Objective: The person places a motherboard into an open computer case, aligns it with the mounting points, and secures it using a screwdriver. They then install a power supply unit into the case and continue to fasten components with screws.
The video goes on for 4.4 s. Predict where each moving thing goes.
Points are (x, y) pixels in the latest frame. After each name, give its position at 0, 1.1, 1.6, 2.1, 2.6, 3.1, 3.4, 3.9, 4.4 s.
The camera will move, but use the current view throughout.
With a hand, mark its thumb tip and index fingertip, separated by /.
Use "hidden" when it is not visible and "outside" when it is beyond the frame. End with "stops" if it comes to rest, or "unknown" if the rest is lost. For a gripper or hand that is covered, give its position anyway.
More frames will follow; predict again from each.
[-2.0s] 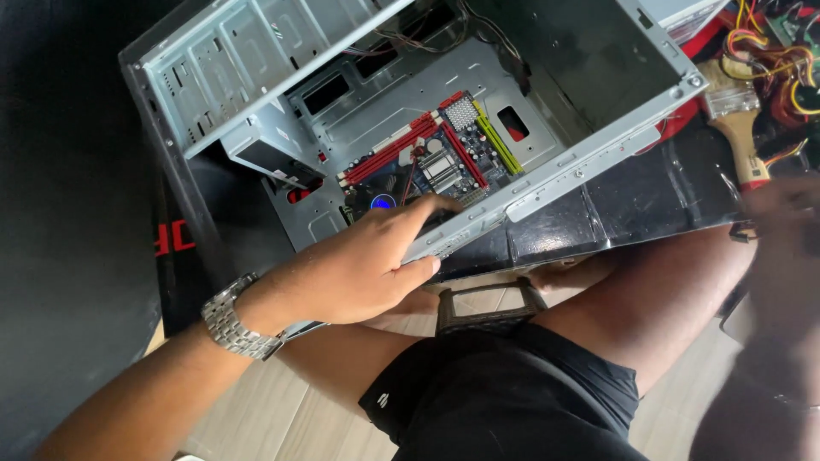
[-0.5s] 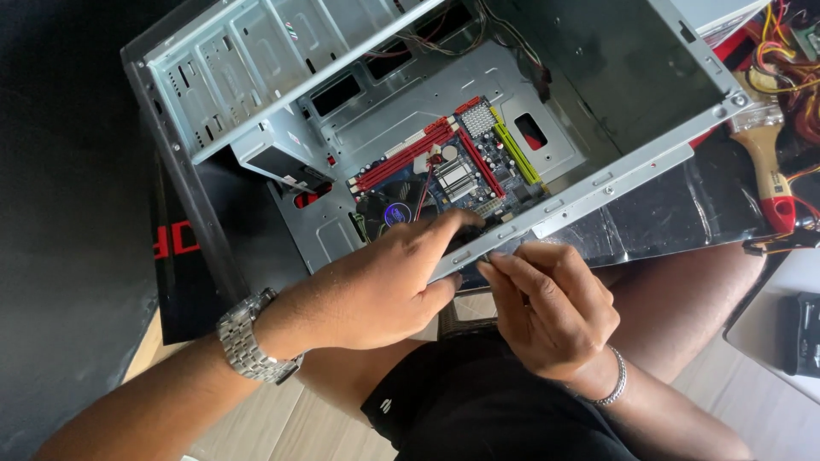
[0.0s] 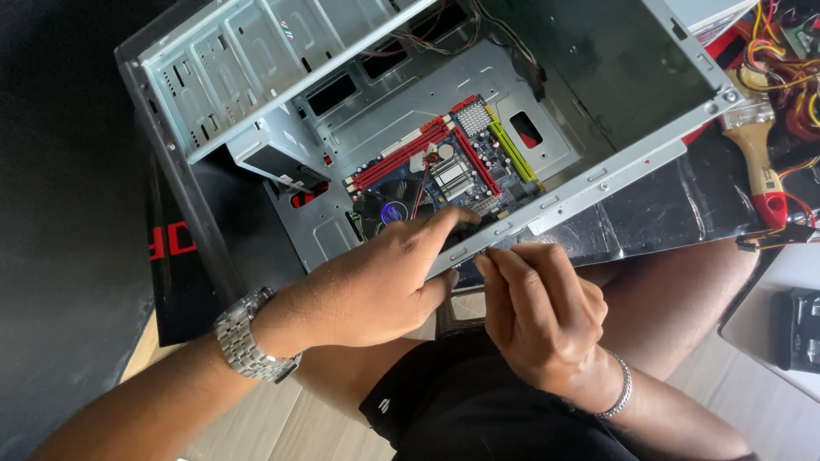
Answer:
green and black screwdriver: hidden outside outside (801, 307) (615, 368) (605, 371) (606, 379) (606, 390) (594, 399)
steel Phillips screwdriver bit: hidden hidden hidden (807, 193) (525, 285) (514, 282) stops
left hand: (448, 274)/(481, 235) (458, 263)/(475, 230) (460, 265)/(478, 225) (446, 266)/(469, 231) (451, 272)/(462, 253) (450, 272)/(466, 255) (449, 270)/(458, 257) (446, 272)/(456, 260) (442, 283)/(467, 248)
right hand: (482, 253)/(495, 255) outside outside (791, 304)/(770, 312) (606, 388)/(623, 357) (595, 385)/(616, 361) (601, 399)/(615, 366) (580, 409)/(607, 365) (608, 396)/(560, 387)

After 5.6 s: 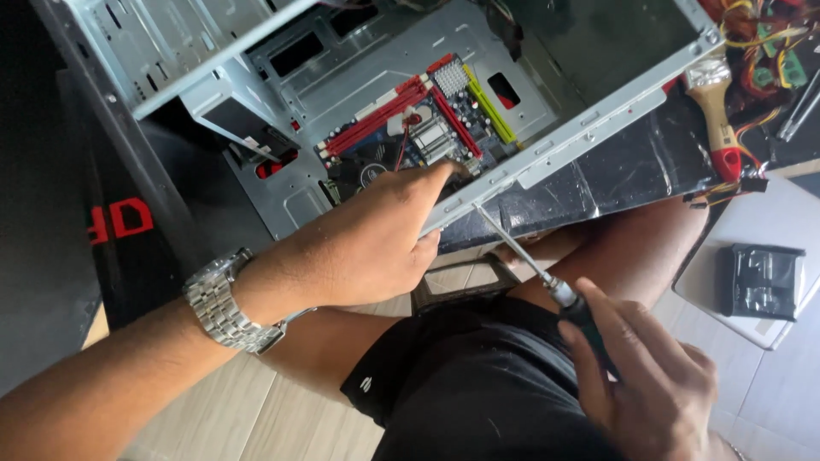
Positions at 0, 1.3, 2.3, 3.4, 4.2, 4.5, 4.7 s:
open grey computer case: (374, 93) (374, 93) (374, 93) (374, 93) (395, 88) stops
green and black screwdriver: (584, 323) (585, 337) (576, 307) (570, 320) (521, 253) (503, 252) (493, 250)
steel Phillips screwdriver bit: (511, 243) (506, 242) (511, 244) (495, 250) (491, 247) (441, 248) (410, 240)
left hand: (434, 237)/(459, 208) (459, 241)/(479, 200) (449, 125)/(403, 192) (466, 147)/(478, 199) (493, 156)/(482, 182) stops
right hand: (564, 333)/(578, 293) (587, 318)/(537, 314) (570, 319)/(557, 309) (564, 321)/(554, 292) (479, 212)/(484, 209) stops

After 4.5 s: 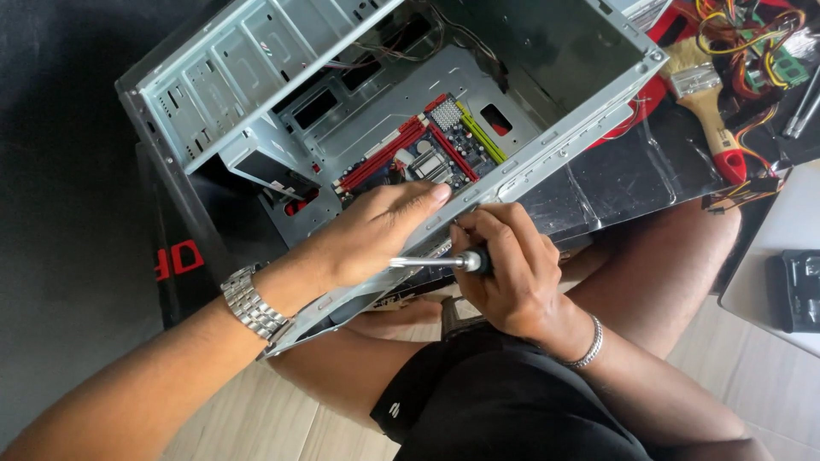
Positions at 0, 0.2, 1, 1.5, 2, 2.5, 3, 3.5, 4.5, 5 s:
green and black screwdriver: (478, 261) (467, 260) (494, 269) (506, 261) (472, 284) (528, 270) (519, 276) (521, 277) (522, 264) (518, 248)
steel Phillips screwdriver bit: (423, 261) (393, 255) (473, 294) (502, 260) (391, 311) (552, 209) (534, 222) (538, 221) (536, 220) (533, 186)
small silver screw: hidden hidden hidden hidden hidden hidden (465, 254) (467, 255) (463, 239) (459, 223)
left hand: (448, 179)/(465, 200) (448, 178)/(467, 201) (452, 178)/(468, 199) (443, 183)/(460, 197) (435, 182)/(450, 196) (458, 185)/(484, 200) (448, 187)/(474, 195) (454, 195)/(476, 204) (441, 199)/(470, 216) (447, 189)/(469, 207)
right hand: (458, 225)/(461, 223) (456, 228)/(457, 225) (457, 230)/(455, 233) (463, 227)/(462, 231) (454, 246)/(448, 248) (476, 251)/(485, 249) (466, 260)/(471, 257) (471, 258)/(473, 255) (465, 245)/(474, 243) (463, 229)/(475, 228)

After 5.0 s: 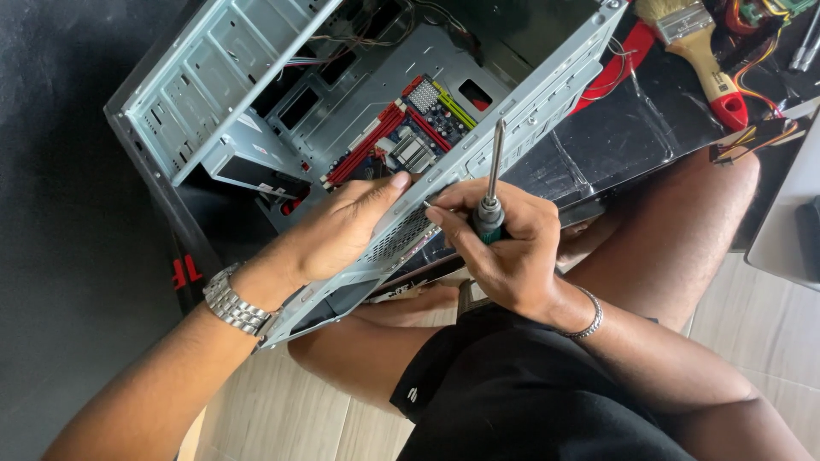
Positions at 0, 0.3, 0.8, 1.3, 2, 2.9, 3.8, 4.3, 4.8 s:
green and black screwdriver: (488, 223) (489, 216) (494, 203) (481, 208) (559, 284) (564, 299) (551, 317) (555, 317) (544, 317)
steel Phillips screwdriver bit: (496, 158) (493, 146) (511, 117) (458, 125) (536, 179) (485, 229) stops
left hand: (408, 171)/(444, 187) (413, 182)/(434, 190) (424, 220)/(427, 198) (423, 220)/(420, 197) (422, 215)/(403, 217) (421, 213)/(398, 222) (425, 214)/(403, 222) stops
right hand: (432, 209)/(442, 207) (429, 206)/(438, 204) (427, 216)/(446, 216) (424, 214)/(431, 218) (530, 303)/(520, 219) (549, 291)/(550, 259) (527, 317)/(526, 287) (539, 325)/(546, 290) (545, 319)/(529, 283)

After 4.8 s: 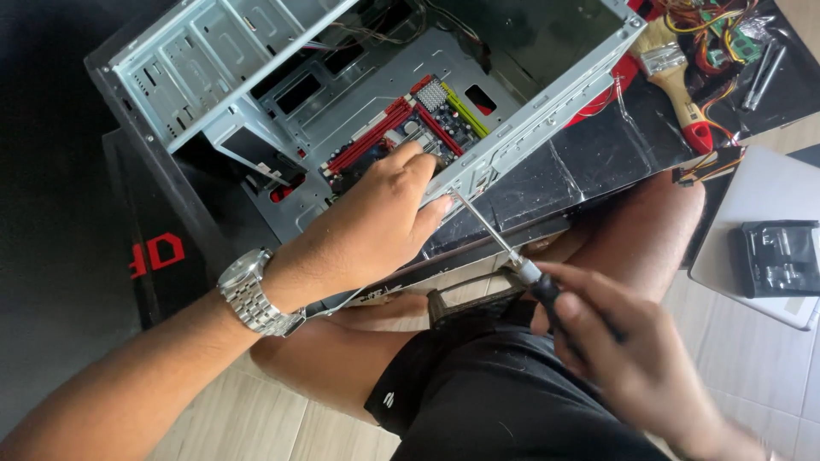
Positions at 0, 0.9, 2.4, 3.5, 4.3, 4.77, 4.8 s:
green and black screwdriver: (559, 302) (562, 315) (612, 267) (758, 125) (815, 77) (725, 141) (718, 145)
steel Phillips screwdriver bit: (486, 224) (485, 225) (519, 256) (656, 107) stops
left hand: (447, 202)/(421, 207) (448, 203)/(427, 204) (575, 223)/(579, 234) (565, 253)/(567, 241) (558, 250)/(561, 240) (544, 267)/(555, 261) (544, 265)/(556, 256)
right hand: (562, 303)/(543, 270) (562, 298)/(536, 299) (596, 283)/(561, 254) (746, 113)/(746, 112) (783, 80)/outside unknown

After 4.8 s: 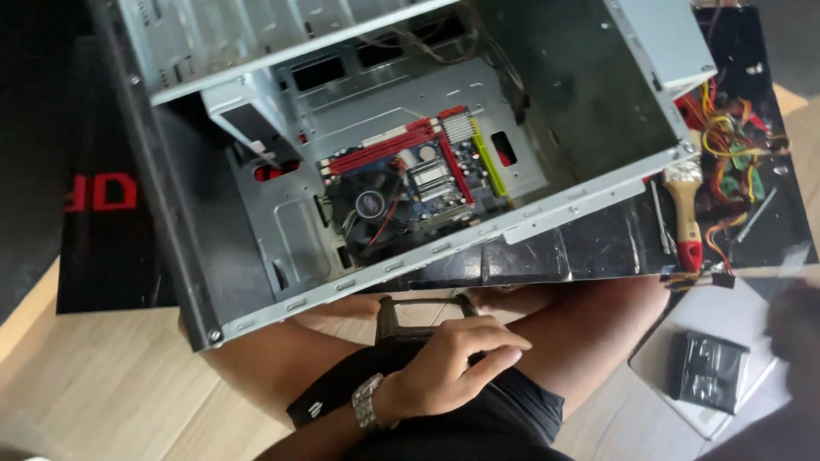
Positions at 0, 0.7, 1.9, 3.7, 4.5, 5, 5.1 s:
green and black screwdriver: (700, 270) (512, 348) (602, 321) (749, 325) (743, 308) (750, 421) (658, 415)
steel screwdriver bit: hidden (453, 316) (526, 292) (716, 255) (715, 240) outside (768, 391)
left hand: (519, 351)/(531, 342) (441, 310)/(453, 301) (370, 344)/(367, 326) unknown

